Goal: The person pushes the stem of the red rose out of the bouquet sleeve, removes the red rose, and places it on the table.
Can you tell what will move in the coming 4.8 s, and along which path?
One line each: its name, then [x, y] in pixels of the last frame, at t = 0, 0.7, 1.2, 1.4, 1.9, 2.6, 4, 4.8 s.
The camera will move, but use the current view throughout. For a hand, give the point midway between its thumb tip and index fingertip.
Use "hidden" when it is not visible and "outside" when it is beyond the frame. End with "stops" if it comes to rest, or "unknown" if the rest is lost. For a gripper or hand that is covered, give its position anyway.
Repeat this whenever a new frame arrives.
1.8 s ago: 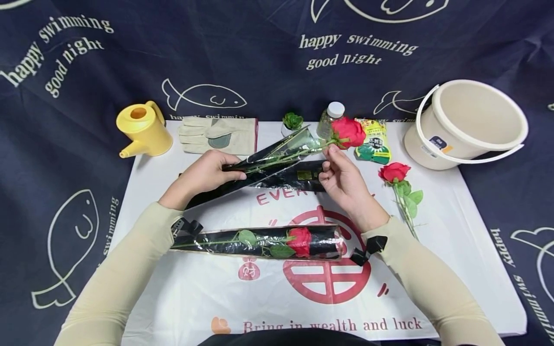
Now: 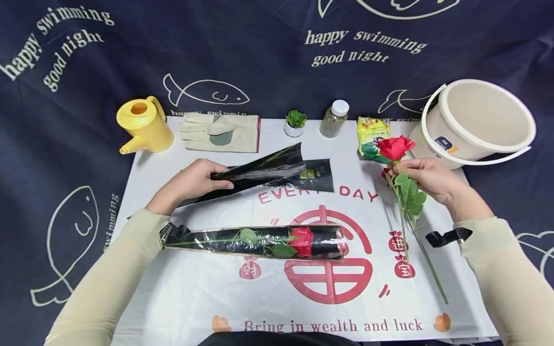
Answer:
red rose with leafy stem: [407, 197] [393, 217] stops
black plastic bouquet sleeve: [247, 176] [247, 178] [251, 179] [253, 183] [263, 193] [264, 202] stops
red rose with leafy stem: [256, 240] [256, 240] [256, 240] [256, 240] [256, 240] [256, 240] [256, 240] [262, 230]
black bouquet sleeve with gold trim: [268, 241] [268, 241] [268, 241] [268, 241] [268, 241] [268, 241] [267, 242] [269, 230]
left hand: [238, 184] [241, 187] [244, 191] [248, 192] [264, 196] [226, 194] [258, 241] [259, 228]
right hand: [400, 169] [389, 195] [395, 195] [385, 183] [313, 181] [321, 190] [287, 244] [292, 228]

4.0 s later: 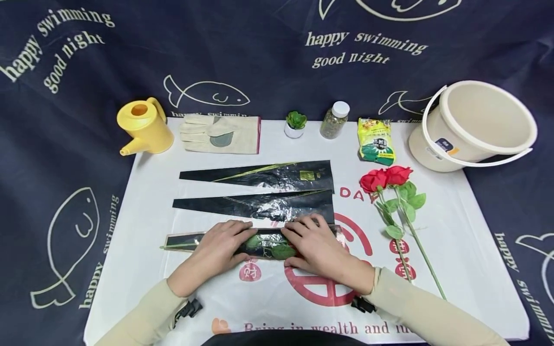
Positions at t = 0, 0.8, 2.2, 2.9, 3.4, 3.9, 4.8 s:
red rose with leafy stem: [259, 244] [262, 231] [275, 183] [275, 163] [287, 166] [302, 157] [307, 158]
black bouquet sleeve with gold trim: [267, 244] [270, 231] [280, 182] [279, 165] [290, 166] [301, 160] [291, 165]
left hand: [259, 243] [259, 229] [250, 182] [247, 170] [257, 174] [257, 181] [258, 182]
right hand: [287, 246] [292, 230] [314, 178] [297, 198] [316, 160] [332, 147] [303, 159]

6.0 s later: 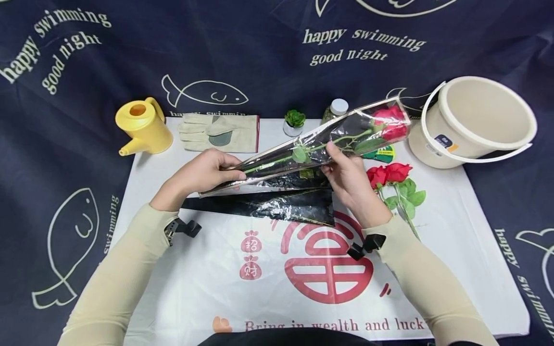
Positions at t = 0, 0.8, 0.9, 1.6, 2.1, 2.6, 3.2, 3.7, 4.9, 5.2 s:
red rose with leafy stem: [325, 147] [327, 151] [328, 152] [329, 152] [352, 144] [339, 150] [328, 151] [333, 147] [346, 148] [328, 139]
black bouquet sleeve with gold trim: [305, 154] [299, 160] [298, 161] [295, 165] [307, 156] [298, 162] [292, 161] [286, 169] [288, 164] [278, 157]
left hand: [249, 178] [254, 179] [256, 178] [260, 181] [248, 179] [270, 180] [262, 179] [262, 174] [260, 180] [247, 177]
right hand: [337, 140] [322, 149] [319, 152] [308, 158] [332, 146] [313, 153] [329, 145] [310, 157] [324, 148] [329, 156]

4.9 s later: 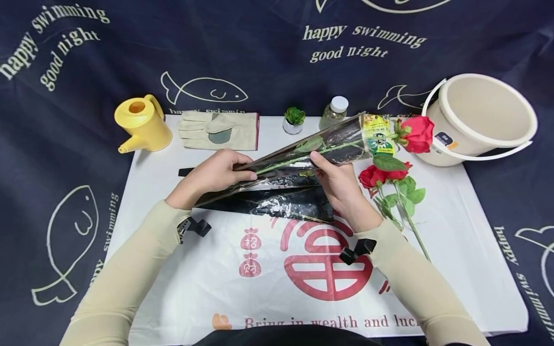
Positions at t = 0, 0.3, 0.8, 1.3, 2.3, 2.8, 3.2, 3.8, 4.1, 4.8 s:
red rose with leafy stem: [346, 146] [328, 137] [319, 134] [317, 144] [322, 151] [356, 143] [412, 143] [369, 229] [366, 233] [364, 227]
black bouquet sleeve with gold trim: [288, 161] [277, 155] [269, 153] [270, 161] [269, 170] [259, 182] [254, 194] [245, 198] [245, 199] [247, 216]
left hand: [260, 177] [247, 175] [241, 175] [241, 181] [246, 186] [231, 197] [222, 208] [225, 214] [224, 217] [230, 229]
right hand: [324, 146] [329, 154] [367, 135] [359, 137] [357, 142] [401, 120] [440, 111] [368, 194] [363, 202] [348, 191]

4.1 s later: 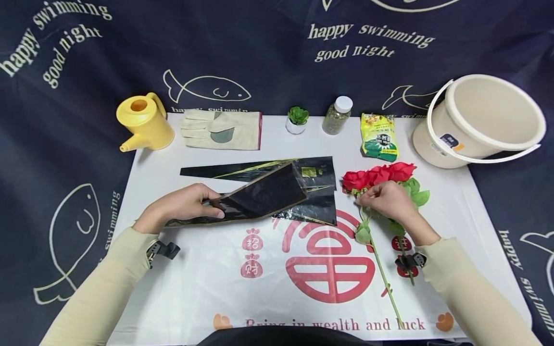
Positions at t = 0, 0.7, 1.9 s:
black bouquet sleeve with gold trim: [248, 200] [249, 217] [268, 246]
left hand: [226, 217] [233, 230] [244, 226]
right hand: [367, 204] [352, 193] [315, 224]

